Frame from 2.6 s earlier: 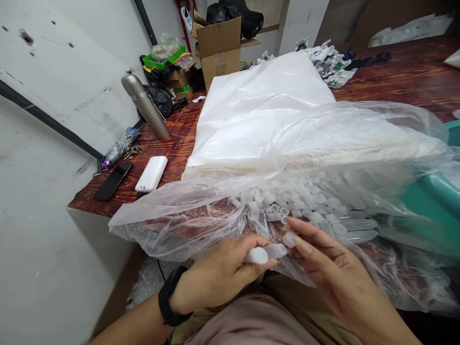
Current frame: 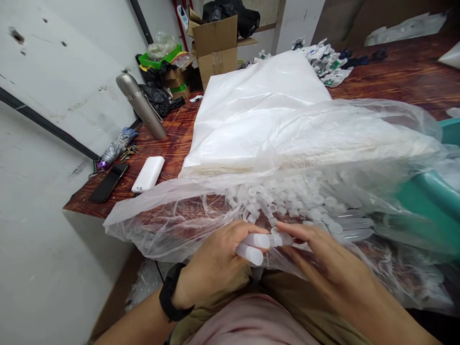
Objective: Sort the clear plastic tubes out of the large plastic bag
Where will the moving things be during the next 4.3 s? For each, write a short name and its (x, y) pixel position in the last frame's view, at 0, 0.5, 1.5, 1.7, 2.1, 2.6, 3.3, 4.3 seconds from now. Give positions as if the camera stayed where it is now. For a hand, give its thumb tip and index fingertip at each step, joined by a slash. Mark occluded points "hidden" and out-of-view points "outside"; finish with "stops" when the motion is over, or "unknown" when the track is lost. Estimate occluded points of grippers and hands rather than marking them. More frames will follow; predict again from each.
bunch of clear plastic tubes with white caps: (255, 246) (260, 261) (268, 283) (269, 284) (268, 286) (269, 217) (267, 215) (261, 278)
left hand: (258, 248)/(267, 237) (265, 264)/(268, 252) (265, 265)/(275, 261) (267, 266)/(277, 262) (270, 270)/(277, 267) (257, 208)/(264, 208) (270, 214)/(277, 205) (268, 267)/(277, 259)
right hand: (290, 246)/(276, 224) (293, 269)/(281, 254) (297, 280)/(283, 240) (300, 283)/(286, 245) (294, 286)/(279, 256) (277, 236)/(273, 226) (297, 225)/(290, 216) (305, 275)/(287, 262)

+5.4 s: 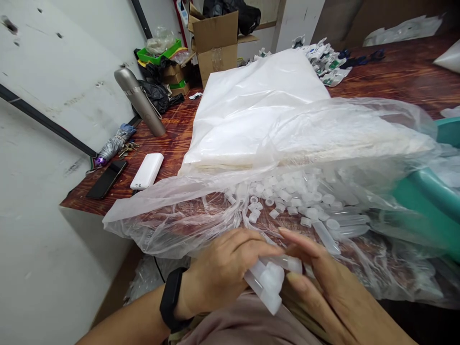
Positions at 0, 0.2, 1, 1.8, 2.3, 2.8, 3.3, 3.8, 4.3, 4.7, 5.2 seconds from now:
bunch of clear plastic tubes with white caps: (267, 281) (266, 279) (249, 198) (253, 259) (257, 272) (252, 283) (261, 300) (267, 306) (256, 307) (218, 318) hidden
left hand: (263, 263)/(279, 253) (264, 262)/(276, 258) (247, 180)/(250, 177) (254, 238)/(265, 237) (284, 285)/(273, 266) (278, 290)/(271, 270) (274, 286)/(274, 275) (270, 277)/(277, 274) (262, 282)/(268, 277) (225, 308)/(222, 290) (127, 275)/(114, 275)
right hand: (292, 269)/(277, 236) (287, 261)/(271, 235) (274, 226)/(261, 217) (304, 264)/(288, 243) unknown

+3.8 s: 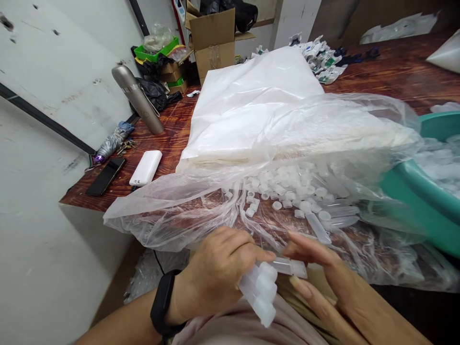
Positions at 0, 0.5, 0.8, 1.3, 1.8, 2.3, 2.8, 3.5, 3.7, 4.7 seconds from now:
bunch of clear plastic tubes with white caps: (260, 288) (250, 290) (214, 303) hidden hidden hidden hidden hidden hidden hidden
large clear plastic bag: (276, 188) (276, 188) (276, 188) (276, 188) (268, 191) (273, 181) (260, 176) (265, 169) stops
stack of white sheets: (271, 112) (271, 112) (271, 112) (271, 112) (271, 112) (259, 101) (254, 91) (268, 109) stops
left hand: (264, 263)/(270, 260) (256, 267)/(261, 263) (221, 294)/(218, 277) (127, 269)/(114, 270) (193, 176)/(193, 157) (184, 132)/(182, 129) (195, 203)/(205, 201) (228, 178)/(233, 172) (237, 175)/(236, 171) (258, 233)/(260, 223)
right hand: (299, 280)/(284, 240) (288, 283)/(272, 251) (264, 284)/(251, 253) (267, 251)/(252, 239) (265, 166)/(256, 136) (264, 98)/(256, 94) (262, 83)/(260, 81) (260, 214)/(243, 206) (263, 212)/(250, 204) (277, 234)/(261, 223)

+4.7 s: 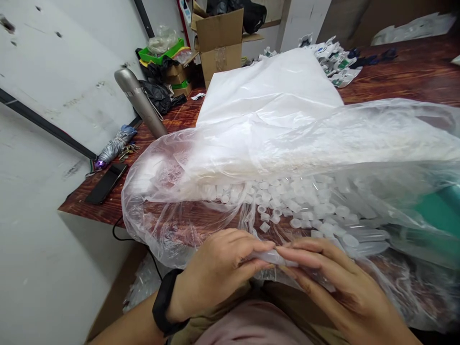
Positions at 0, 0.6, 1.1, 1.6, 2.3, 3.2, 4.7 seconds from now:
bunch of clear plastic tubes with white caps: (269, 257) (271, 263) (272, 260) (268, 255) (264, 249) (271, 280) hidden
left hand: (273, 264)/(274, 249) (275, 273)/(273, 262) (272, 263)/(265, 264) (243, 180)/(245, 176) (260, 253)/(268, 241) (265, 276)/(275, 271) (235, 190)/(246, 179)
right hand: (295, 264)/(276, 251) (291, 276)/(274, 248) (282, 273)/(265, 252) (270, 234)/(252, 223) (291, 256)/(279, 238) (297, 283)/(278, 255) (284, 238)/(268, 225)

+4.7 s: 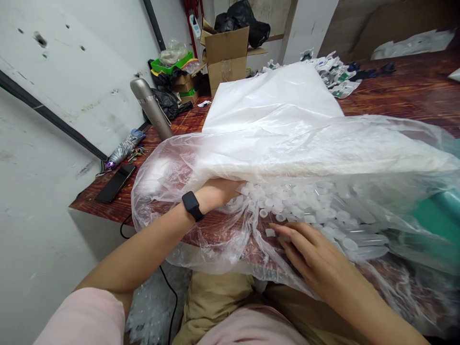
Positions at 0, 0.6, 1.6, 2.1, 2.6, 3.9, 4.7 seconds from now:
bunch of clear plastic tubes with white caps: hidden (258, 247) (258, 264) (267, 278) (263, 275) hidden (260, 264)
left hand: (239, 193)/(250, 183) (264, 250)/(276, 239) (267, 269)/(277, 258) (269, 269)/(280, 256) (272, 277)/(276, 263) unknown
right hand: (286, 240)/(271, 227) (298, 254)/(285, 238) (300, 270)/(280, 257) (304, 271)/(292, 253) (297, 277)/(281, 244) (287, 233)/(276, 220) (292, 269)/(287, 269)

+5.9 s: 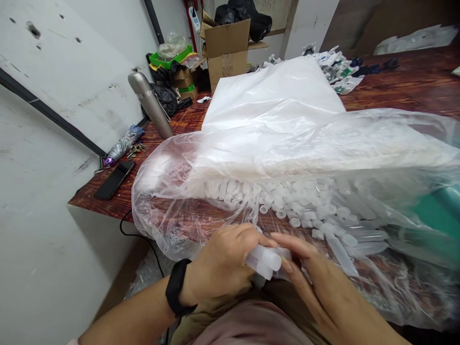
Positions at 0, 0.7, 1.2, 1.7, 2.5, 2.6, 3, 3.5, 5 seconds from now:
bunch of clear plastic tubes with white caps: (264, 261) (252, 191) (243, 217) (256, 266) (270, 296) (264, 289) (247, 288) hidden hidden
left hand: (269, 262)/(270, 255) (242, 190)/(253, 187) (263, 229)/(258, 216) (258, 260)/(262, 250) (270, 274)/(274, 270) (270, 274)/(274, 270) (247, 282)/(250, 271) (145, 292)/(149, 276) (266, 253)/(269, 242)
right hand: (285, 261)/(269, 240) (270, 223)/(260, 215) (276, 224)/(261, 213) (293, 263)/(274, 240) (296, 277)/(278, 245) (295, 278)/(277, 248) (299, 283)/(280, 254) (311, 258)/(298, 239) (288, 259)/(270, 235)

